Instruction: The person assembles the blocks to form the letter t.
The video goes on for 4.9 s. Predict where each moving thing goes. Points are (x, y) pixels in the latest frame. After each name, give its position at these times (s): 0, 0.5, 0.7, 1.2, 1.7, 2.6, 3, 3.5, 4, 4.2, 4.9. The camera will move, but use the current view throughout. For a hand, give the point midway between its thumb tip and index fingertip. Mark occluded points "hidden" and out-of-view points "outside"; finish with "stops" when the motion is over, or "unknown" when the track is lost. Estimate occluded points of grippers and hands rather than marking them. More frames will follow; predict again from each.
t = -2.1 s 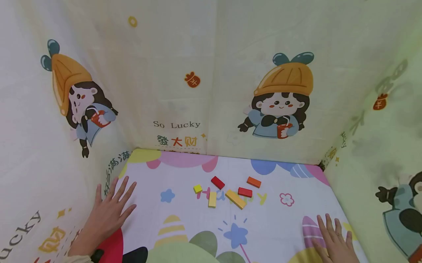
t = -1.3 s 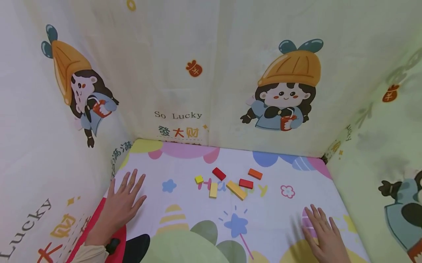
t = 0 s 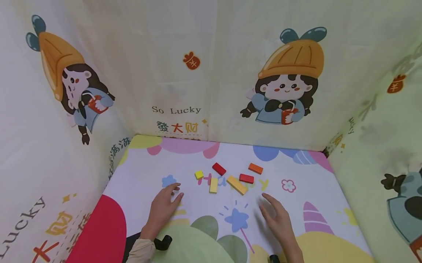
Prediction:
long yellow-orange block: (237, 185) (237, 185) (237, 185) (237, 185) (237, 185) (235, 188) (235, 191) (234, 195) (233, 197) stops
left hand: (180, 192) (193, 191) (197, 191) (206, 191) (215, 191) stops
right hand: (263, 203) (253, 197) (250, 196) (244, 194) (242, 192) (237, 195) (235, 197) (234, 200) (232, 202) (232, 203) (237, 198)

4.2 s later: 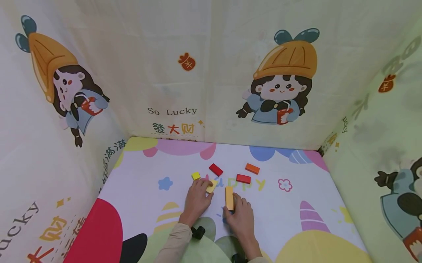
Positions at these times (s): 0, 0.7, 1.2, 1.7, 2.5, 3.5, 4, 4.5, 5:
red rectangular block: (243, 178) (243, 178) (243, 178) (243, 178) (242, 178) (240, 179) (237, 180) (235, 182) (234, 183)
left hand: (212, 191) (212, 188) (213, 188) (218, 191) (231, 206) stops
right hand: (229, 203) (234, 199) (240, 191) (245, 184) (243, 181) (240, 182) (238, 183) stops

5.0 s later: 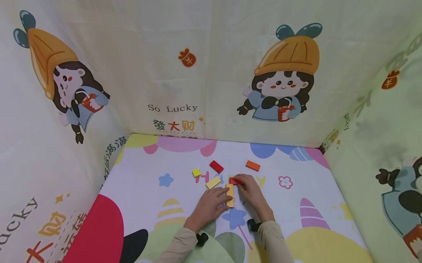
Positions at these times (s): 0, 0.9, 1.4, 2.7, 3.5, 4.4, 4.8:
pale yellow rectangular block: (213, 183) (213, 183) (214, 182) (219, 181) (223, 180) stops
left hand: (231, 206) (226, 197) (214, 184) (218, 182) (221, 182) stops

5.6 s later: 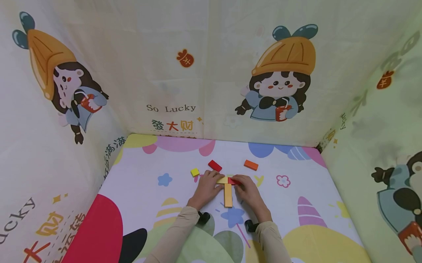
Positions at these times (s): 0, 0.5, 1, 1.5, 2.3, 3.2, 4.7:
left hand: (224, 183) (224, 183) (224, 182) (224, 182) (224, 182) (223, 183) (230, 192)
right hand: (234, 184) (231, 186) (231, 186) (231, 186) (231, 186) (233, 185) (250, 169)

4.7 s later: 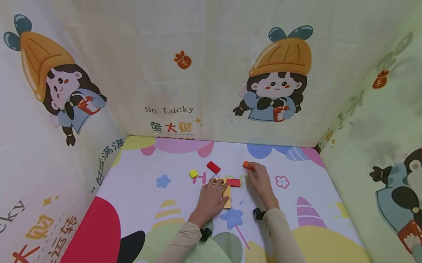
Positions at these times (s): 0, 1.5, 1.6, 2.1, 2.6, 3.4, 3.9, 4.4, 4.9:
orange rectangular block: (249, 166) (248, 165) (247, 165) (240, 167) (234, 170) (232, 170) (230, 170) (228, 171) (226, 172)
right hand: (248, 170) (249, 168) (249, 168) (241, 168) (235, 172) (234, 168) (233, 168) (228, 169) (226, 170)

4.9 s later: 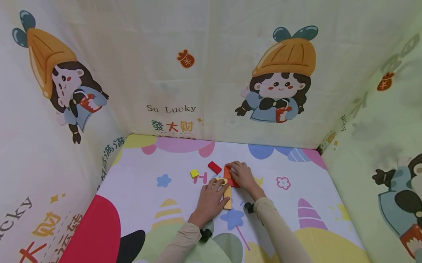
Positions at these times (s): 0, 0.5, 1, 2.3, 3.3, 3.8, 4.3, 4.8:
right hand: (227, 170) (227, 170) (226, 170) (227, 173) (233, 185) stops

